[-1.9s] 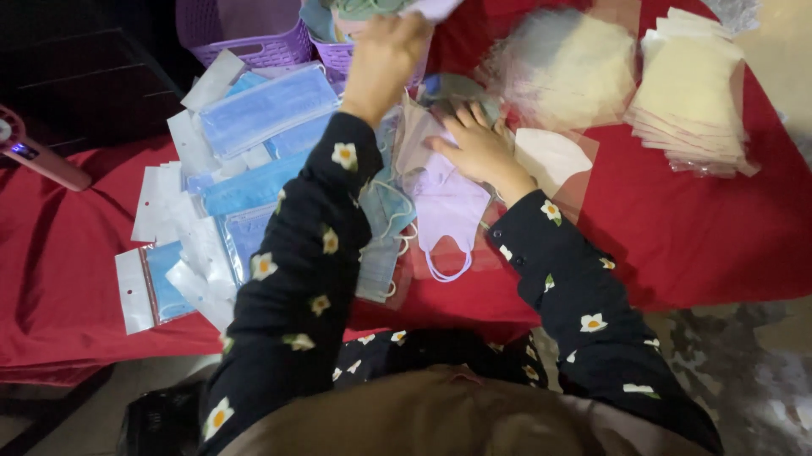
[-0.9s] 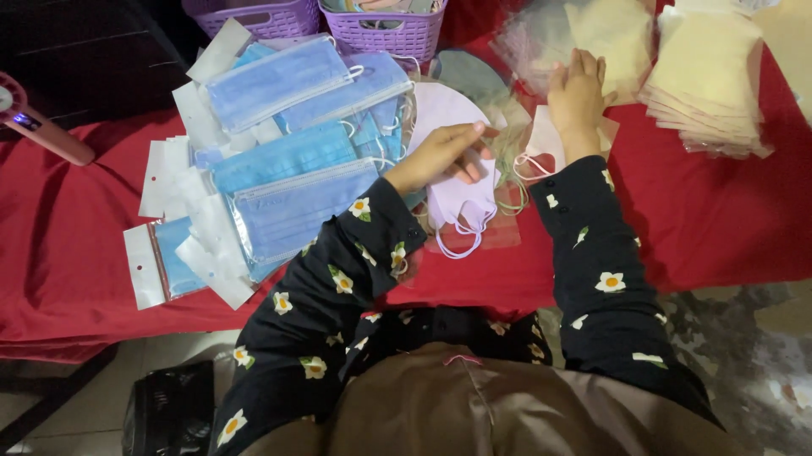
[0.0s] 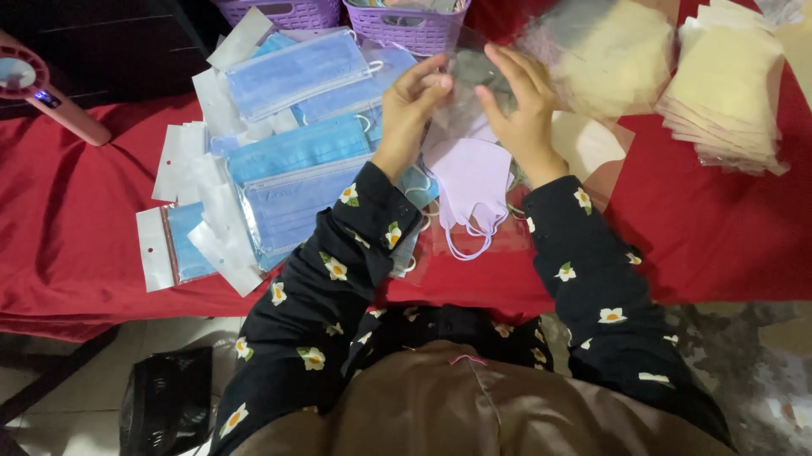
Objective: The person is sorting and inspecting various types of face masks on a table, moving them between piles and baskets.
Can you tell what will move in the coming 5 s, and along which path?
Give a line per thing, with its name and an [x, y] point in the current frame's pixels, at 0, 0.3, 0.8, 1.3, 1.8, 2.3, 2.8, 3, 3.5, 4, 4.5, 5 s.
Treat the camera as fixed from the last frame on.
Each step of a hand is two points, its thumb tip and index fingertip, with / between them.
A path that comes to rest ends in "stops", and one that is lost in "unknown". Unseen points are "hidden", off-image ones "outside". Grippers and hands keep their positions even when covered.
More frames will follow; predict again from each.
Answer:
lavender folded face mask: [472, 177] [472, 177] [470, 177] [478, 113] [499, 73] [469, 109] [457, 101] [452, 93] [459, 90] [455, 65] [448, 72] [456, 64]
clear plastic sleeve: [464, 91] [466, 93] [443, 82] [444, 74] [442, 87] [453, 84] [456, 84] [453, 81] [459, 82] [454, 63] [449, 67] [455, 64]
left hand: [449, 83]/[446, 57] [454, 89]/[450, 65] [417, 66]/[401, 41] [418, 65]/[402, 40] [419, 66]/[403, 42] [428, 72]/[412, 44] [437, 78]/[414, 33] [433, 74]/[407, 29] [447, 86]/[429, 37] [434, 77]/[402, 27] [437, 83]/[444, 63] [446, 83]/[466, 91]
right hand: [481, 80]/[489, 51] [482, 81]/[502, 37] [496, 174]/[504, 160] [503, 90]/[509, 87] [526, 62]/[533, 67] [487, 83]/[484, 91] [473, 90]/[472, 97] [474, 92]/[471, 100] [485, 81]/[495, 94] [475, 83]/[482, 79] [464, 93]/[460, 90] [477, 86]/[482, 83]

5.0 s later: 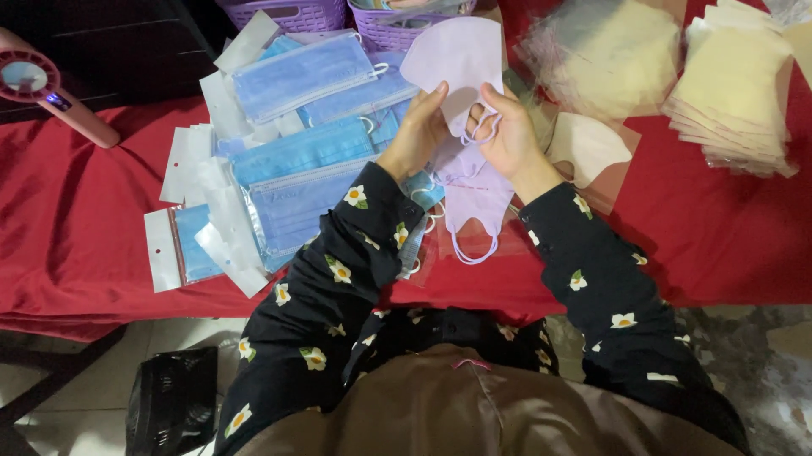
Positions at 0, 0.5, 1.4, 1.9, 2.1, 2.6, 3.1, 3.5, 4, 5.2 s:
lavender folded face mask: [457, 63] [466, 66] [464, 58] [470, 55] [473, 54] [484, 54] [474, 61] [428, 50] [482, 85] [480, 102]
clear plastic sleeve: [457, 63] [465, 66] [464, 61] [472, 60] [475, 60] [485, 62] [470, 66] [421, 55] [477, 90] [482, 103]
left hand: [447, 83]/[468, 90] [456, 89]/[473, 105] [452, 79]/[430, 121] [476, 100]/[474, 102] [485, 109]/[487, 88] [499, 123]/[500, 94] [490, 116]/[493, 101] [420, 70]/[411, 42] [454, 85]/[413, 38] unknown
right hand: [478, 86]/[484, 82] [474, 92]/[484, 81] [477, 87]/[474, 60] [486, 86]/[500, 82] [496, 77]/[501, 83] [508, 75]/[493, 73] [510, 65]/[501, 103] [485, 80]/[490, 84] [500, 92]/[531, 48] [522, 76]/[529, 58]

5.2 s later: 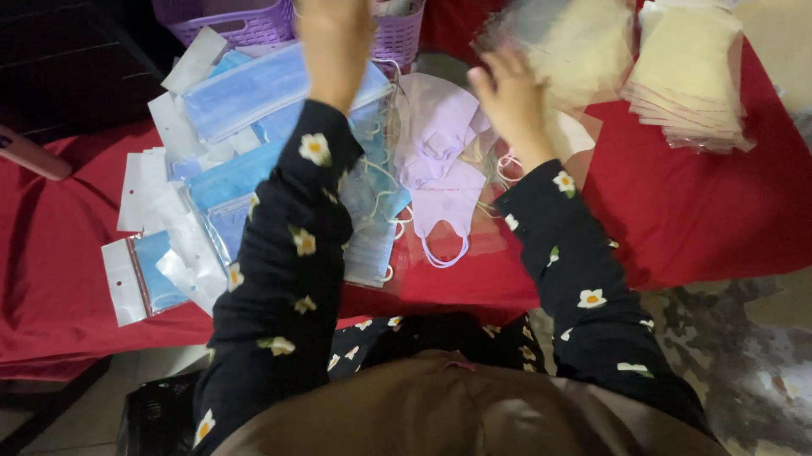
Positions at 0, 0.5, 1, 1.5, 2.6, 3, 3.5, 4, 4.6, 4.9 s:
light blue folded face mask: hidden [429, 182] [416, 174] [416, 174] [422, 177] [422, 181] [411, 144] [418, 123] [452, 71] [415, 129]
clear plastic sleeve: hidden [521, 57] [488, 48] [414, 100] [391, 108] [386, 111] [387, 99] [384, 100] [381, 104] [367, 92]
right hand: [478, 74]/[484, 55] [538, 70]/[548, 57] [499, 52]/[499, 14] [438, 93]/[438, 83] [409, 182]/[399, 131] [411, 160]/[418, 155] [419, 120]/[420, 122] [438, 93]/[437, 97] [491, 51]/[497, 67] [430, 102]/[435, 104]

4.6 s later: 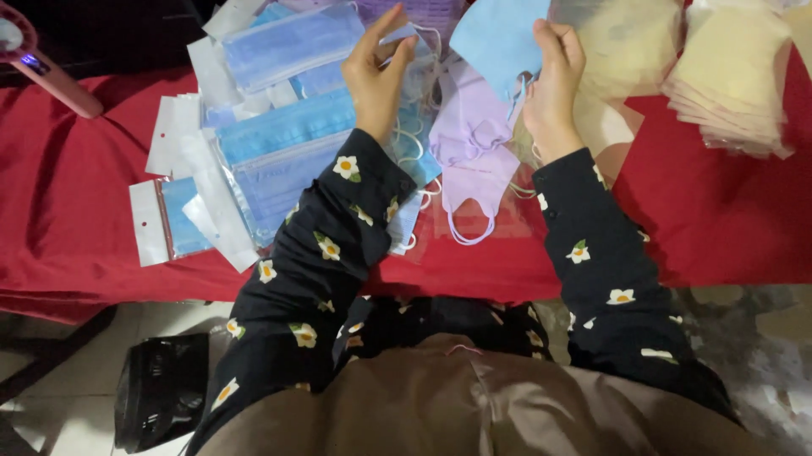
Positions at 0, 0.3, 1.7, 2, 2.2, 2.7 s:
light blue folded face mask: [500, 38] [455, 94] [446, 121] [447, 85] [448, 81] [463, 65]
clear plastic sleeve: [421, 68] [409, 54] [438, 48] [441, 41] [439, 43] [448, 44]
left hand: [411, 40]/[395, 8] [406, 33]/[386, 1] [413, 37]/outside [416, 39]/outside [420, 43]/outside [437, 56]/outside
right hand: [538, 25]/[542, 42] [470, 72]/[474, 75] [456, 91]/[456, 92] [468, 71]/[471, 67] [479, 64]/[482, 65] [497, 43]/[497, 44]

